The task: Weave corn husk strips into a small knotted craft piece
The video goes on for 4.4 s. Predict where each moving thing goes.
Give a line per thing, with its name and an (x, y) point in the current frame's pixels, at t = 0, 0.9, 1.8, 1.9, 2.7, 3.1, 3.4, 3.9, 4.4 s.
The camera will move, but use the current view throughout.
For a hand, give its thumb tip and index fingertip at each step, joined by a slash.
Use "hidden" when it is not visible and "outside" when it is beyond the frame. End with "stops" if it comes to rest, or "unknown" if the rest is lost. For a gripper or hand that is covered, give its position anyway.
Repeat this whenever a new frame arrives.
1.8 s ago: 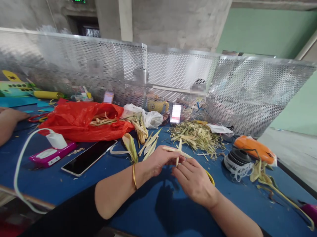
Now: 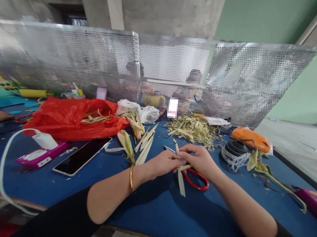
crossed corn husk strip piece: (179, 167) (177, 156) (174, 146) (175, 146) (171, 144) (171, 144) (169, 143) (179, 155) (180, 165)
left hand: (189, 161)/(183, 173) (185, 147)/(182, 161) (181, 149)/(179, 151) (182, 149)/(180, 152) (176, 138)/(176, 146) (181, 144)/(172, 151) (180, 140)/(172, 148) (187, 154)/(181, 162) (184, 163)/(177, 171)
right hand: (179, 152)/(179, 156) (184, 143)/(184, 149) (175, 162)/(169, 157) (174, 162)/(171, 159) (182, 148)/(183, 150) (179, 152)/(182, 162) (180, 148)/(184, 161) (182, 144)/(185, 152) (178, 151)/(179, 159)

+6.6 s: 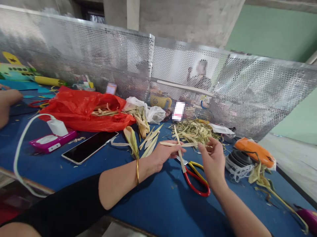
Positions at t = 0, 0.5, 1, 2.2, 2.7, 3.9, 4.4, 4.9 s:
crossed corn husk strip piece: (180, 147) (192, 148) (183, 149) (185, 168) (182, 152) (180, 149) (185, 151) (181, 148)
left hand: (185, 146)/(184, 145) (182, 147)/(182, 148) (184, 147)/(187, 150) (189, 162)/(184, 176) (182, 152)/(181, 162) (186, 155)/(183, 154) (189, 154)/(187, 155) (185, 150)/(181, 152)
right hand: (197, 144)/(201, 141) (201, 143)/(201, 147) (186, 152)/(183, 150) (188, 152)/(186, 154) (188, 154)/(185, 156) (178, 164)/(173, 163) (188, 152)/(189, 158) (186, 152)/(189, 148)

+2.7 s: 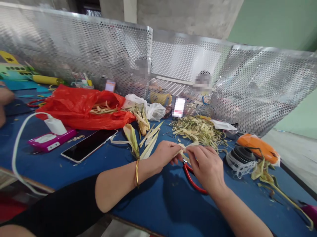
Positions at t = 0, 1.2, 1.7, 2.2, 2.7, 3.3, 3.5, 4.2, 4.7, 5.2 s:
left hand: (182, 149)/(182, 159) (187, 152)/(184, 151) (191, 151)/(188, 152) (186, 147)/(182, 149) (187, 152)/(184, 151) (192, 157)/(188, 154) (187, 153)/(182, 149) (183, 157)/(181, 152) stops
right hand: (189, 151)/(186, 153) (179, 161)/(174, 160) (190, 149)/(190, 155) (187, 149)/(190, 145) (187, 152)/(183, 154) (190, 149)/(190, 157) (188, 147)/(189, 148) (188, 146)/(187, 151) (185, 151)/(184, 155) (185, 154)/(185, 157)

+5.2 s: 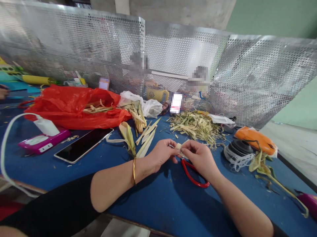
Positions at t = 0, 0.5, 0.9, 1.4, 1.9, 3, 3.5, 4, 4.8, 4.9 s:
crossed corn husk strip piece: (179, 147) (181, 150) (187, 163) (187, 164) (185, 157) (179, 143) (178, 144) (176, 143) (179, 150) (180, 153)
left hand: (180, 153)/(178, 149) (183, 156)/(182, 154) (191, 168)/(184, 170) (197, 161)/(188, 170) (194, 154)/(184, 163) (187, 147)/(181, 148) (187, 144)/(181, 149) (185, 140)/(181, 149) (188, 143)/(179, 154) (191, 147)/(182, 157)
right hand: (182, 149)/(182, 153) (183, 147)/(180, 146) (186, 145)/(188, 150) (185, 144)/(187, 150) (186, 141)/(186, 147) (181, 154)/(178, 155) (177, 163)/(172, 162) (181, 146)/(187, 158) (183, 143)/(184, 149) (185, 142)/(186, 150)

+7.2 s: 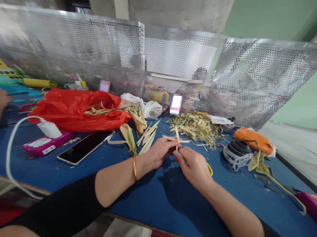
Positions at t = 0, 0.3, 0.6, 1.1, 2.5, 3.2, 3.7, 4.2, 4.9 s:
left hand: (184, 141)/(180, 146) (181, 137)/(180, 144) (182, 145)/(179, 149) (180, 135)/(178, 146) (180, 141)/(180, 142) (181, 142)/(178, 143) (182, 139)/(179, 143) (179, 139)/(178, 143) (180, 145)/(180, 148)
right hand: (177, 152)/(179, 160) (183, 146)/(184, 147) (182, 150)/(188, 160) (185, 141)/(185, 154) (184, 149)/(185, 156) (183, 147)/(182, 151) (184, 148)/(182, 154) (193, 142)/(187, 142) (181, 151)/(181, 159)

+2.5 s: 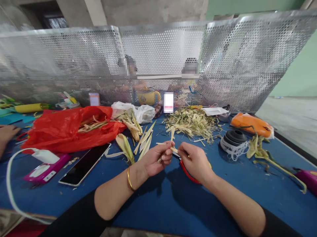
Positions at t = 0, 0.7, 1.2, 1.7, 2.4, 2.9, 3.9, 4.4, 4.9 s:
crossed corn husk strip piece: (171, 147) (170, 143) (171, 144) (174, 146) (171, 146) (173, 149) (175, 154) (174, 149) (174, 149)
left hand: (173, 144)/(173, 145) (174, 145)/(173, 146) (175, 142)/(174, 145) (173, 142)/(173, 145) (175, 147)/(176, 150) (178, 147)/(177, 150) (177, 152)/(177, 160) (177, 149)/(177, 154) (177, 148)/(180, 152)
right hand: (179, 151)/(181, 158) (178, 149)/(177, 153) (179, 150)/(178, 156) (186, 142)/(181, 143) (176, 153)/(178, 160) (179, 147)/(177, 146) (179, 150)/(177, 153) (178, 151)/(177, 154) (179, 152)/(178, 156)

